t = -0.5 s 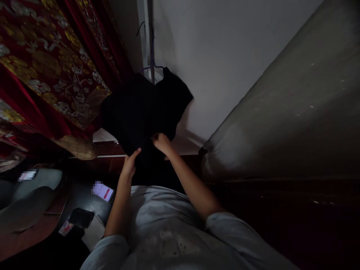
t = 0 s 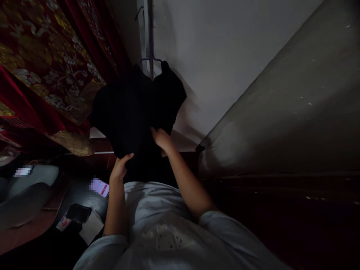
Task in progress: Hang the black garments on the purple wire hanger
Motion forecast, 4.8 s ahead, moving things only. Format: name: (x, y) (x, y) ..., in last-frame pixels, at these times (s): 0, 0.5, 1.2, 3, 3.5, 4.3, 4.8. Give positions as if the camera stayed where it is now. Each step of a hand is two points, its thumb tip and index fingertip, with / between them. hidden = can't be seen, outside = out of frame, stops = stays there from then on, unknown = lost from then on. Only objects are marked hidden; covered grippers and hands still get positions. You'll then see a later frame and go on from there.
black garment: (139, 116) (145, 117) (148, 117) (151, 116) (157, 117) (155, 146) (168, 142)
left hand: (133, 154)/(129, 149) (149, 149)/(145, 142) (151, 146)/(152, 147) unknown
right hand: (148, 129)/(151, 141) (155, 136)/(159, 148) (150, 137)/(148, 142) (155, 132)/(155, 137) (175, 126)/(174, 124) (160, 120)/(149, 128) (183, 115)/(182, 120)

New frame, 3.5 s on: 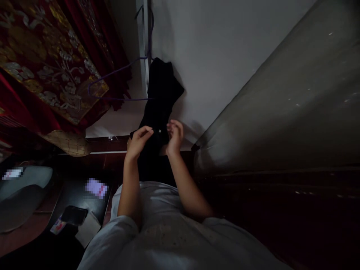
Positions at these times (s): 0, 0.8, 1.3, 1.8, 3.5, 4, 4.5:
black garment: (155, 116) (154, 145) (168, 140) (151, 133) (178, 114) (171, 117) (150, 142)
purple wire hanger: (143, 69) (143, 69) (143, 69) (143, 69) (154, 52) (156, 53) (112, 76)
left hand: (153, 131)/(152, 134) (156, 120)/(157, 117) (145, 146)/(137, 151) (125, 149)/(112, 151) (127, 74)/(126, 73) (115, 79)/(112, 77) (113, 52)/(134, 62)
right hand: (173, 125)/(172, 123) (159, 119)/(148, 127) (183, 114)/(183, 119) unknown

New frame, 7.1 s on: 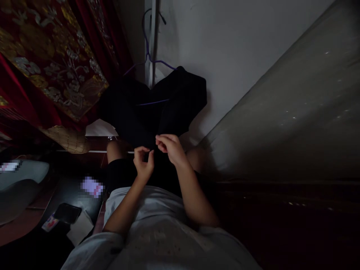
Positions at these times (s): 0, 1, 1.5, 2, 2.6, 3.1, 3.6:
black garment: (152, 116) (155, 122) (149, 113) (161, 129) (153, 150) (156, 132) (155, 125)
purple wire hanger: (150, 71) (150, 71) (150, 71) (150, 71) (150, 71) (150, 71) (162, 71)
left hand: (152, 150)/(147, 150) (159, 82)/(155, 86) (112, 54)/(112, 60) (138, 124)/(141, 130) (151, 130)/(163, 128) (126, 137)/(122, 140) (116, 104)/(113, 109)
right hand: (156, 134)/(158, 142) (156, 80)/(159, 95) (154, 108)/(156, 117) (166, 140)/(169, 148) (156, 147)/(160, 150) (164, 91)/(169, 98) (172, 94)/(181, 99)

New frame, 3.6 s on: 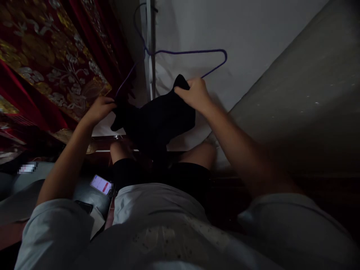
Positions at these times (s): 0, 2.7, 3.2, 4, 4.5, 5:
black garment: (157, 121) (151, 105) (150, 114) (150, 127) (154, 133) (154, 121)
purple wire hanger: (157, 67) (175, 37) (167, 43) (155, 50) (157, 68) (157, 67)
right hand: (174, 88)/(183, 93) (192, 83)/(210, 52) unknown

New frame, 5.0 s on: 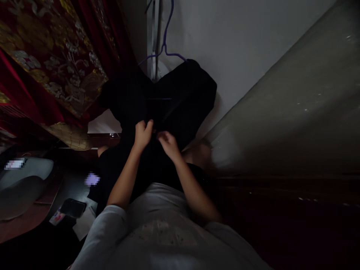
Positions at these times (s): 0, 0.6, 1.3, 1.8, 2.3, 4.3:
black garment: (155, 120) (143, 117) (152, 123) (150, 122) (150, 124) (153, 136)
left hand: (152, 119)/(152, 129) (158, 124)/(157, 133) (159, 157)/(157, 160) (171, 168)/(172, 169) (155, 143)/(155, 145) unknown
right hand: (160, 136)/(160, 135) (156, 140)/(154, 137) (167, 137)/(169, 142) (157, 140)/(154, 144) (157, 141)/(153, 145) (162, 134)/(159, 139)

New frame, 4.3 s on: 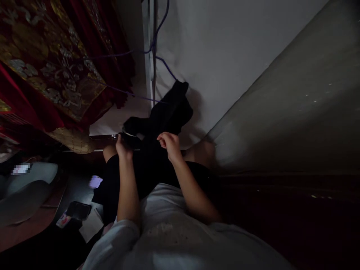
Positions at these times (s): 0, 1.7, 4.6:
black garment: (153, 135) (157, 139) (121, 151)
purple wire hanger: (147, 67) (147, 67) (104, 90)
right hand: (161, 133)/(159, 138) (183, 89)/(196, 98) (176, 103)/(174, 89)

